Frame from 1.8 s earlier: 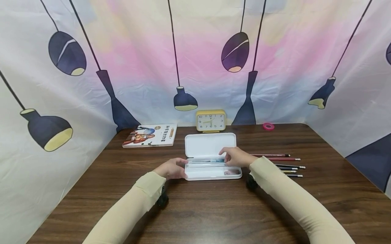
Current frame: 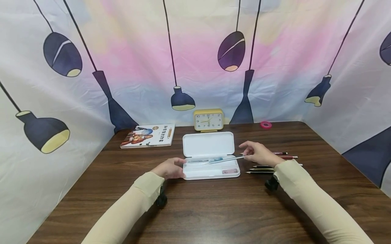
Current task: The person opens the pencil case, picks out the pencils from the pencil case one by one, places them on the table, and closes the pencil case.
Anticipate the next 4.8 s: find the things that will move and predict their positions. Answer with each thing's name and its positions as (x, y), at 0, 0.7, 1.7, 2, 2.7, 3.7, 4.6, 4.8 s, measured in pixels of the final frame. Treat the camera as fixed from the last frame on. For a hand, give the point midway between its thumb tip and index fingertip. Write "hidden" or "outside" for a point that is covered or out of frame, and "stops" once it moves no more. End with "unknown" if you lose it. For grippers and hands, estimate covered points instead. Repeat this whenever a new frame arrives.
light blue pencil: (229, 159) (242, 159) (267, 164) (272, 167) (275, 173) stops
right hand: (238, 153) (251, 153) (278, 158) (283, 162) (286, 167) (282, 162) (249, 147) (243, 143)

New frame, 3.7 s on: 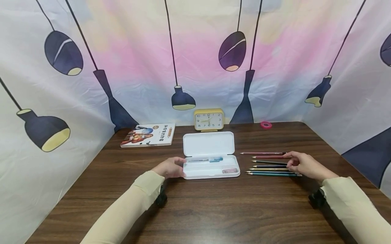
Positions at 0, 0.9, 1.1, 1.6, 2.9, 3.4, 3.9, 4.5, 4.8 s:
white plastic pencil case: (210, 156) (210, 156) (210, 156) (210, 156) (210, 157) (211, 162) (211, 165) stops
right hand: (282, 162) (249, 147) (243, 142) (236, 132) (230, 131) (231, 141) (231, 149) (232, 155) (232, 159)

